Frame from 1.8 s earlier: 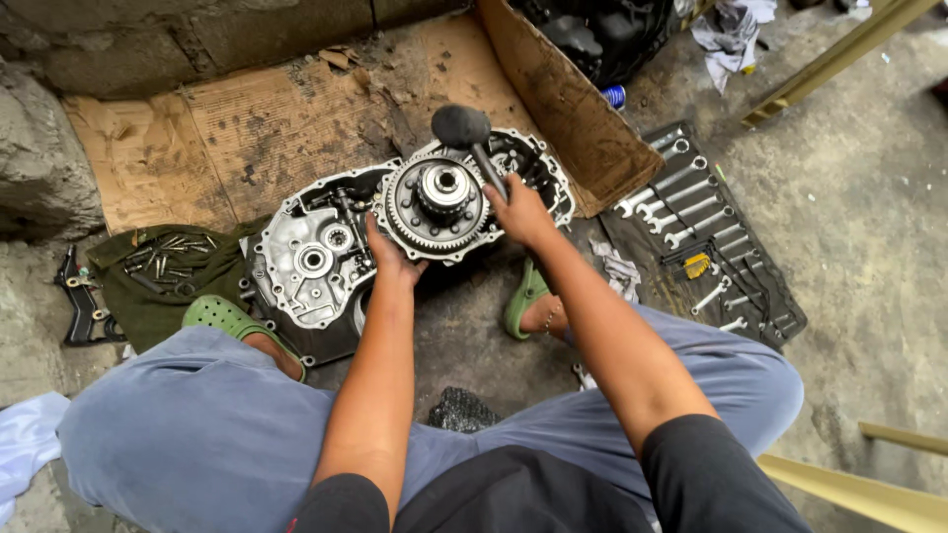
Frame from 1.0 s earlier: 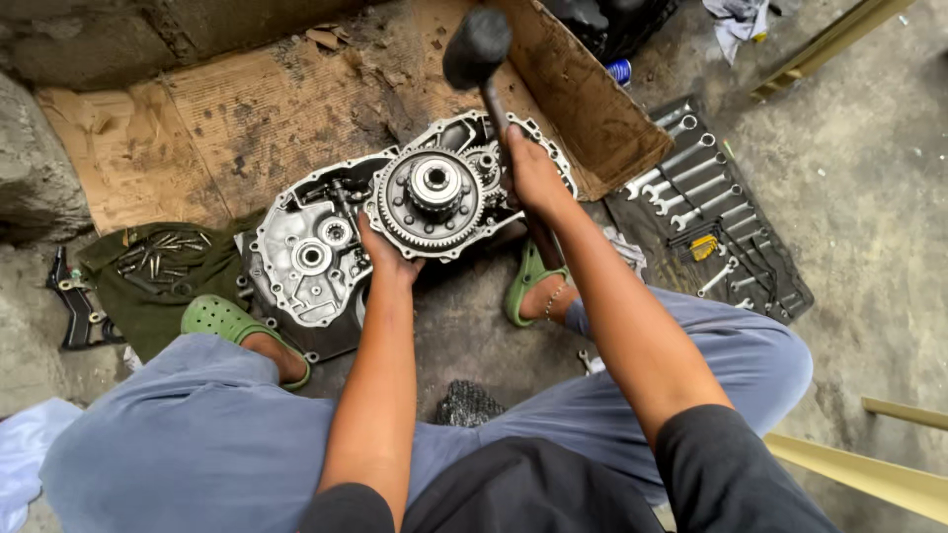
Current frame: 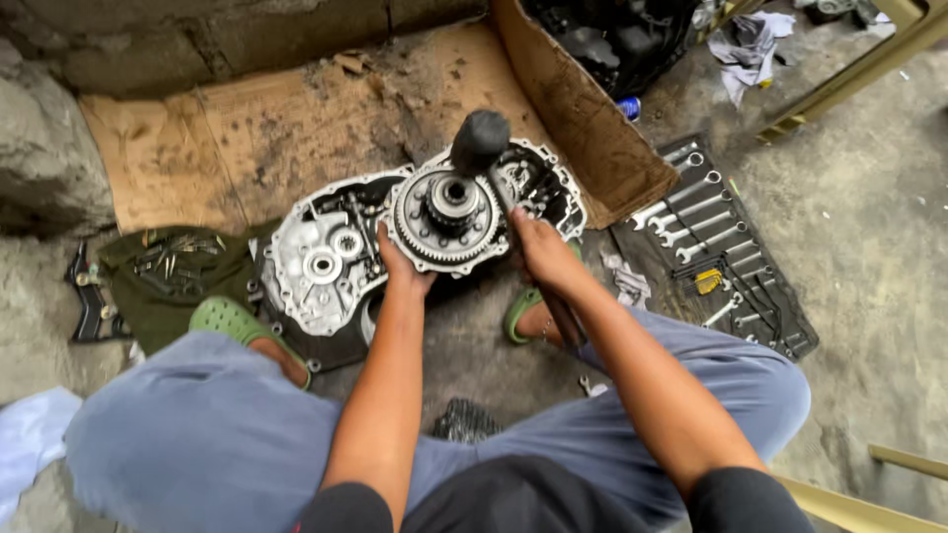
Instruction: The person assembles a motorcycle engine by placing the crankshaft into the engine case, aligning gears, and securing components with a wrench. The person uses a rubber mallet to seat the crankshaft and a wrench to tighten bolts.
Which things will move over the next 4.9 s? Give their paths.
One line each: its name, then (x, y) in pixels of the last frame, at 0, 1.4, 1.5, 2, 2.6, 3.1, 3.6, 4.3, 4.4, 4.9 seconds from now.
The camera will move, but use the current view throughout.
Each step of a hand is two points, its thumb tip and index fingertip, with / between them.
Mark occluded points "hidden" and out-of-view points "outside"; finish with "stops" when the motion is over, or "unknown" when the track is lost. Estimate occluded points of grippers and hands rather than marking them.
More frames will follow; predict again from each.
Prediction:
black rubber mallet: (498, 185) (502, 225) (481, 231) (436, 195) (498, 279) (533, 227) (488, 161) (455, 122) (416, 182) (423, 217)
left hand: (374, 206)/(421, 180) (365, 232)/(408, 229) (361, 234)/(409, 233) (360, 234)/(403, 231) (358, 231)/(406, 238) (358, 231)/(408, 233) (360, 230)/(405, 237) (367, 229)/(401, 233) (366, 233)/(407, 230) (360, 233)/(412, 226)
right hand: (514, 210)/(506, 242) (525, 268)/(514, 293) (502, 266)/(493, 290) (459, 234)/(460, 270) (516, 296)/(526, 322) (542, 248)/(531, 280) (502, 178)/(498, 216) (479, 163)/(462, 193) (426, 194)/(431, 213) (432, 232)/(431, 274)

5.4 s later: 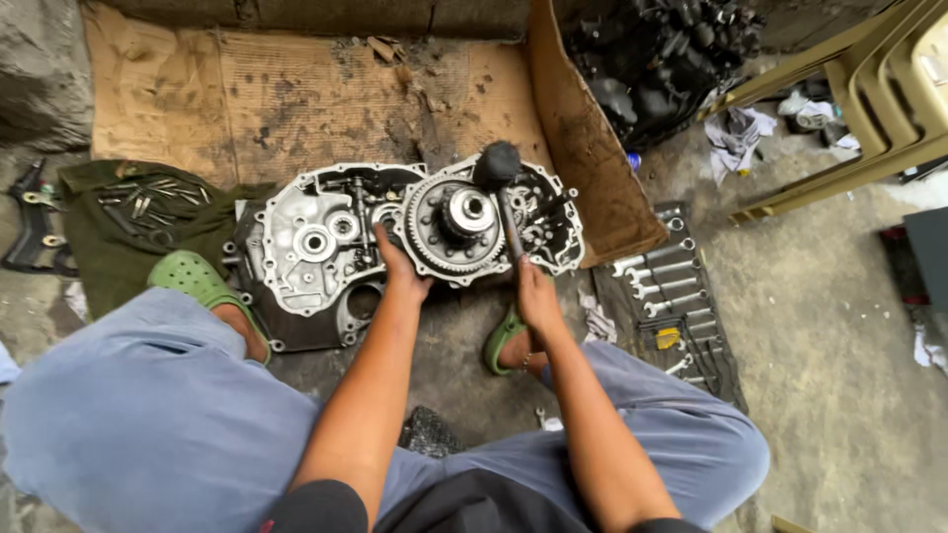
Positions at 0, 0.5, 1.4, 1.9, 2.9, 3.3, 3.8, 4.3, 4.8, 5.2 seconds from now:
black rubber mallet: (505, 204) (505, 208) (528, 206) (503, 222) (708, 340) hidden hidden hidden hidden hidden
engine case half with gears and shafts: (490, 218) (490, 219) (485, 222) (484, 221) (467, 230) (477, 223) (485, 221) (482, 225) (494, 235) (510, 232)
left hand: (371, 220)/(422, 201) (371, 219)/(414, 216) (371, 223)/(404, 226) (374, 221)/(405, 224) (388, 223)/(373, 236) (444, 240)/(401, 195) (450, 223)/(415, 184) (454, 235)/(435, 198) (461, 253)/(459, 224) (489, 257)/(502, 218)
right hand: (525, 242)/(519, 258) (524, 249)/(514, 280) (546, 284)/(534, 312) (532, 293)/(519, 322) (725, 390)/(732, 407) (596, 423)/(602, 431) (661, 182)/(665, 185) (553, 219)/(557, 227) (553, 211)/(558, 221) (566, 213)/(567, 221)

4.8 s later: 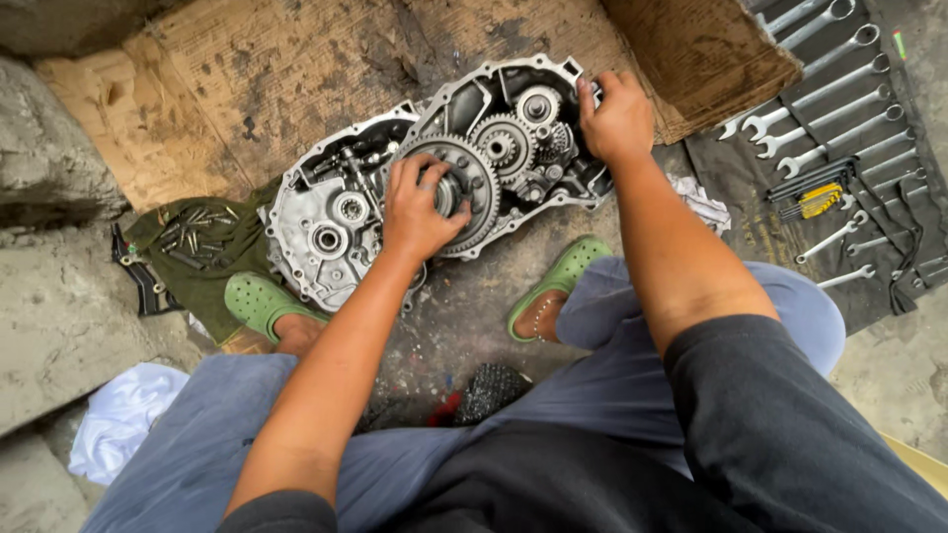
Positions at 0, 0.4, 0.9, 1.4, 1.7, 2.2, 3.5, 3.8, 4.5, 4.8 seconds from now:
engine case half with gears and shafts: (504, 155) (523, 143) (531, 142) (529, 138) (531, 140) (531, 141) (532, 138) (530, 140) (520, 146) (523, 146)
left hand: (463, 201)/(447, 169) (494, 201)/(493, 146) (507, 195)/(506, 146) (519, 163)/(465, 134) (507, 163)/(471, 135) (505, 165)/(476, 136) (410, 219)/(424, 220) (406, 219)/(430, 217) (403, 218)/(416, 220) (402, 220)/(422, 220)
right hand: (582, 82)/(597, 90) (608, 70)/(616, 77) (611, 77)/(620, 86) (612, 73)/(619, 81) (610, 77)/(617, 87) (612, 80)/(618, 87) (610, 111)/(594, 136) (596, 99)/(600, 136) (549, 127)/(579, 149) (578, 107)/(581, 139)

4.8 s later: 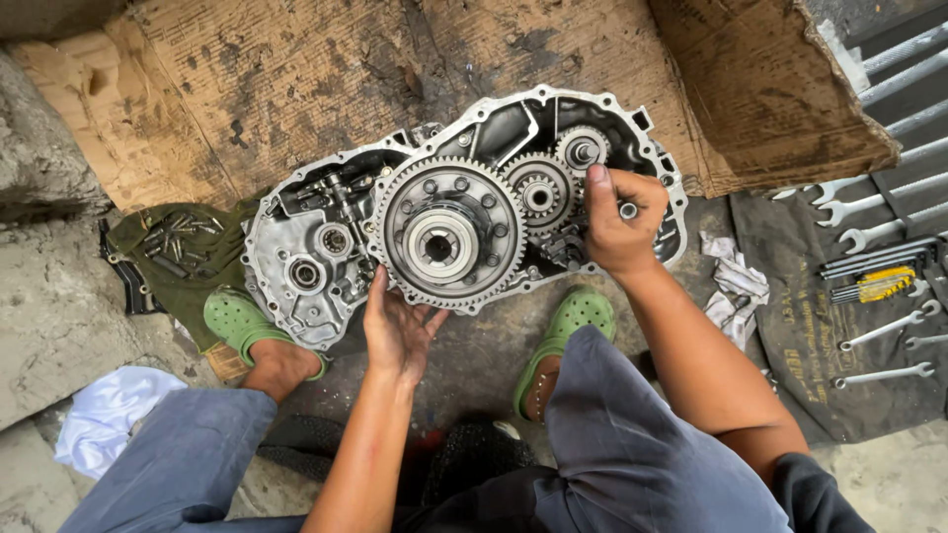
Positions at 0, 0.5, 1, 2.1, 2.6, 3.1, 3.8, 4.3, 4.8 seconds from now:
left hand: (379, 271)/(409, 258) (391, 214)/(409, 213) (493, 221)/(486, 149) (505, 225)/(476, 179) (382, 255)/(363, 248) (365, 246)/(407, 235) (367, 245)/(404, 240) (359, 245)/(412, 229) (365, 231)/(414, 223)
right hand: (594, 168)/(595, 204) (638, 187)/(627, 226) (600, 217)/(646, 235) (614, 206)/(633, 235) (624, 202)/(648, 233) (594, 205)/(619, 234) (604, 210)/(636, 236) (577, 225)/(635, 232) (602, 199)/(622, 241)

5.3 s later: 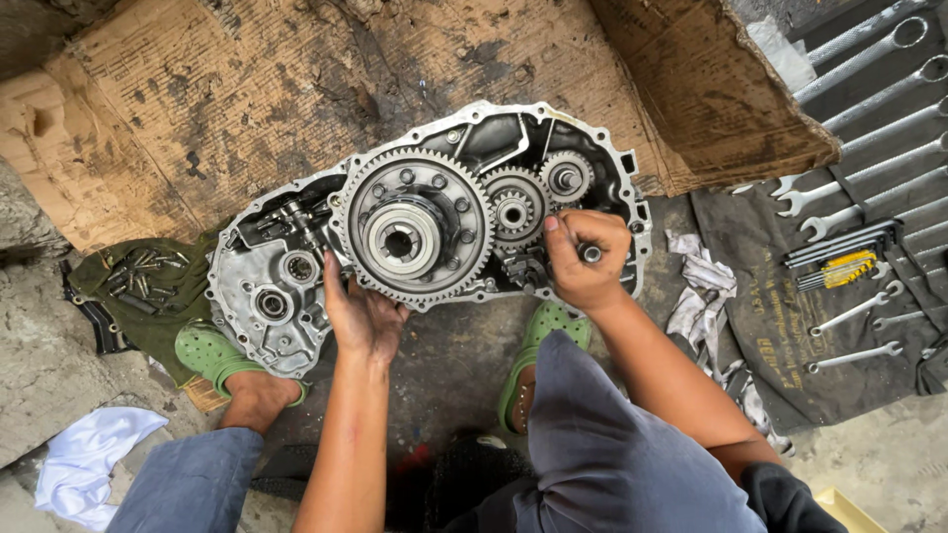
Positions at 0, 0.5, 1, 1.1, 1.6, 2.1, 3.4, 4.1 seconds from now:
engine case half with gears and shafts: (490, 206) (483, 205) (446, 216) (440, 216) (474, 218) (475, 213) (476, 217) (463, 214)
left hand: (327, 257)/(376, 242) (371, 286)/(401, 287) (362, 309)/(363, 300) (366, 304)/(343, 290) (491, 225)/(490, 240) (488, 216)/(483, 241) (528, 334)/(513, 299) (538, 309)/(540, 295)
right hand: (549, 215)/(579, 252) (515, 227)/(556, 247) (442, 238)/(475, 245) (462, 270)/(468, 257) (626, 214)/(608, 194) (620, 223)/(596, 206) (629, 224)/(600, 206) (604, 221)/(601, 205)

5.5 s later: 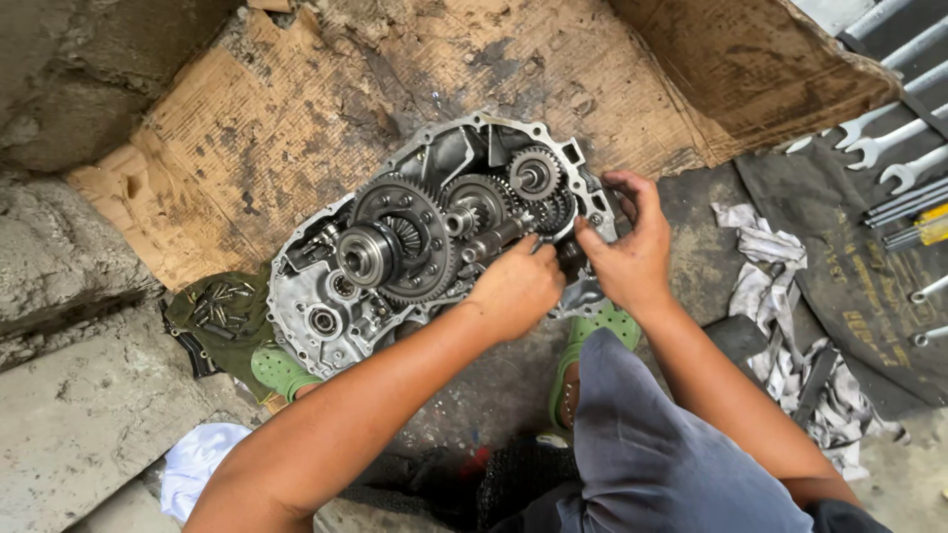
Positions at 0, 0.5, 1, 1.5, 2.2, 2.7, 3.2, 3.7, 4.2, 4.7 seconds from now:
left hand: (543, 295)/(542, 288) (519, 331)/(521, 290) (480, 309)/(470, 297) (470, 304)/(480, 271) (468, 298)/(486, 273) (479, 275)/(490, 266) (482, 282)/(475, 268) (473, 279)/(476, 270) stops
right hand: (580, 217)/(611, 178) (577, 218)/(609, 180) (583, 217)/(611, 181) (583, 219)/(612, 183) (585, 221)/(614, 185) (588, 216)/(623, 181) (526, 289)/(539, 268) (537, 282)/(543, 272) stops

